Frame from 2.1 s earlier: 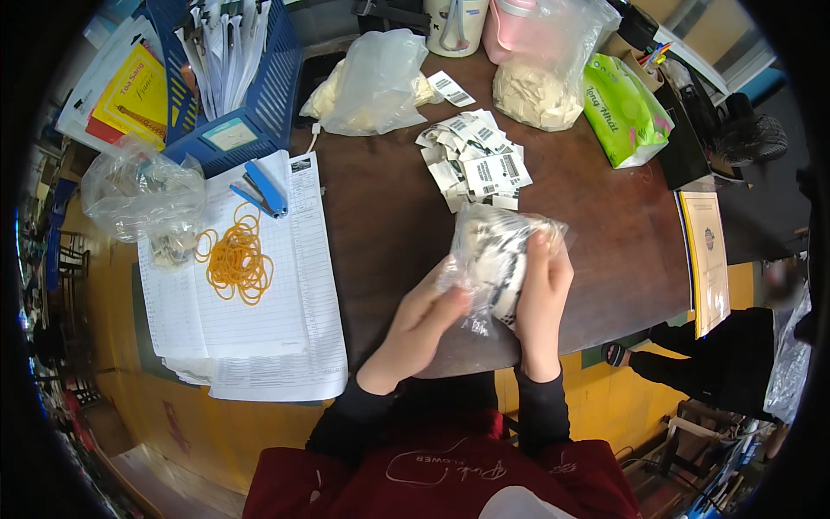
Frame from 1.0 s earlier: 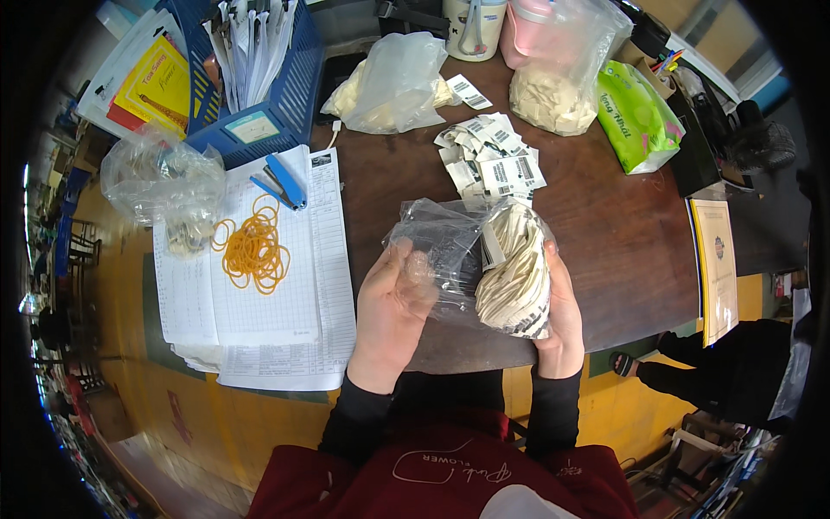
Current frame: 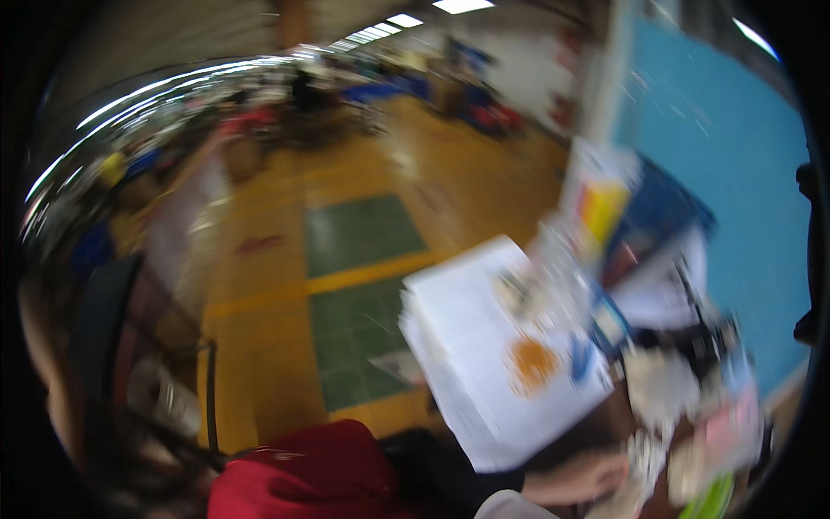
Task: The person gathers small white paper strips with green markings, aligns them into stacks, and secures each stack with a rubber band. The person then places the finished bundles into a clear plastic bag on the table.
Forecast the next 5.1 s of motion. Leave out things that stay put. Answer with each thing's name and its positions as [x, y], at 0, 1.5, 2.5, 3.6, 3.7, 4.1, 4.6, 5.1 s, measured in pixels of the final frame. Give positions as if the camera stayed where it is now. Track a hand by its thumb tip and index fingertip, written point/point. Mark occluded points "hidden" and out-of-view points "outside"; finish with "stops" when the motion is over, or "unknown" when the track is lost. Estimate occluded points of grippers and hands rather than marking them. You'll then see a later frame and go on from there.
clear plastic bag: hidden [638, 488] [635, 499] [639, 467] [640, 466] [652, 497] outside [648, 512]
large bunch of white paper strips with green markings: [628, 490] [644, 490] [640, 499] [617, 475] [615, 473] [612, 453] [603, 448] [603, 448]
left hand: [617, 472]/[620, 470] [609, 505]/[626, 489] [612, 493]/[611, 491] [624, 449]/[628, 438] [625, 447]/[628, 438] [634, 442]/[630, 420] [633, 466]/[642, 431] [620, 516]/[631, 503]
right hand: [633, 465]/[623, 444] [667, 494]/[664, 482] [660, 511]/[664, 499] [659, 476]/[644, 472] [660, 476]/[644, 472] [679, 507]/[673, 494] outside outside

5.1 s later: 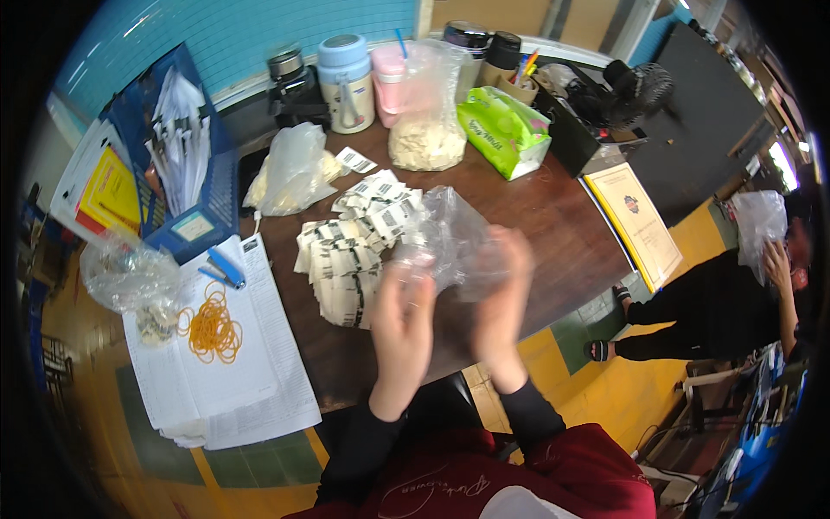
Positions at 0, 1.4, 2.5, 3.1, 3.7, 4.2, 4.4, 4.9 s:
clear plastic bag: [447, 244] [483, 362] hidden outside outside hidden hidden hidden
left hand: [429, 284]/[423, 260] [471, 362]/[488, 317] unknown
right hand: [507, 278]/[502, 229] [507, 400]/[517, 393] [257, 494]/[240, 502] [238, 456]/[225, 459] [245, 469]/[232, 468] [333, 503]/[328, 492] [323, 512]/[328, 504] outside

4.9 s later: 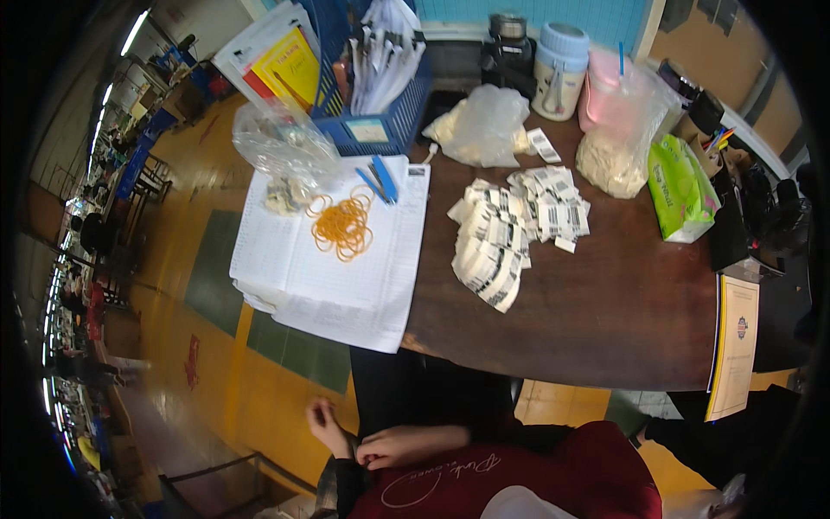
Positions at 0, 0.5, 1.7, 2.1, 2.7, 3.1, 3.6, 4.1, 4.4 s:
small stack of white paper strips with green markings: hidden hidden [493, 314] [492, 319] [497, 312] [493, 314] [483, 326] stops
left hand: [324, 405]/[324, 401] [483, 278]/[448, 235] [486, 326]/[475, 293] [484, 328]/[484, 293] [487, 324]/[487, 286] [478, 326]/[486, 288] [480, 348]/[489, 306] [476, 348]/[490, 307] [480, 345]/[489, 293]
right hand: [375, 465]/[370, 460] [527, 333]/[528, 313] [506, 332]/[517, 298] [512, 322]/[515, 302] [563, 302]/[564, 295] [507, 343]/[509, 333] [494, 350]/[490, 312] [501, 346]/[493, 314] [494, 346]/[490, 307]

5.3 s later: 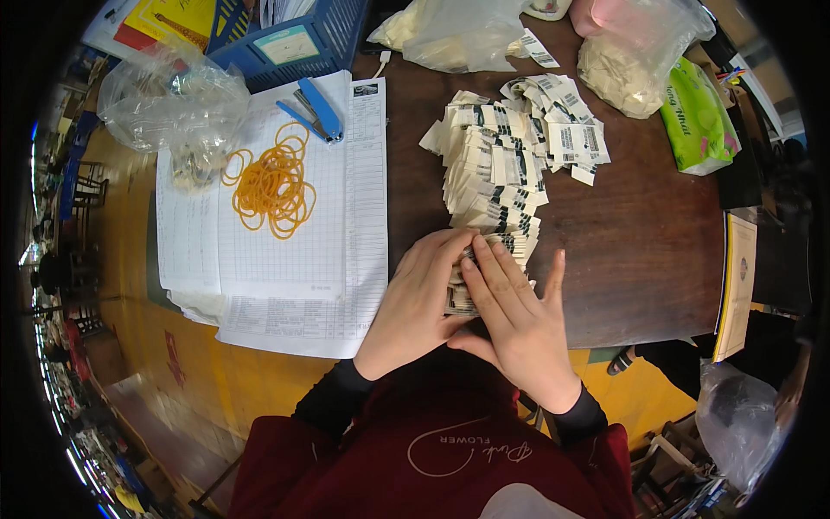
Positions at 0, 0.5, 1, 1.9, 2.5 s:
small stack of white paper strips with green markings: [464, 288] [470, 286] [496, 295] [495, 288] [476, 284]
left hand: [468, 307]/[470, 231] [470, 305]/[473, 258] [485, 318]/[496, 258] [476, 309]/[495, 246] [479, 310]/[484, 250]
right hand: [448, 349]/[475, 262] [472, 338]/[494, 261] [504, 320]/[515, 267] [513, 308]/[514, 261] [481, 332]/[500, 279]

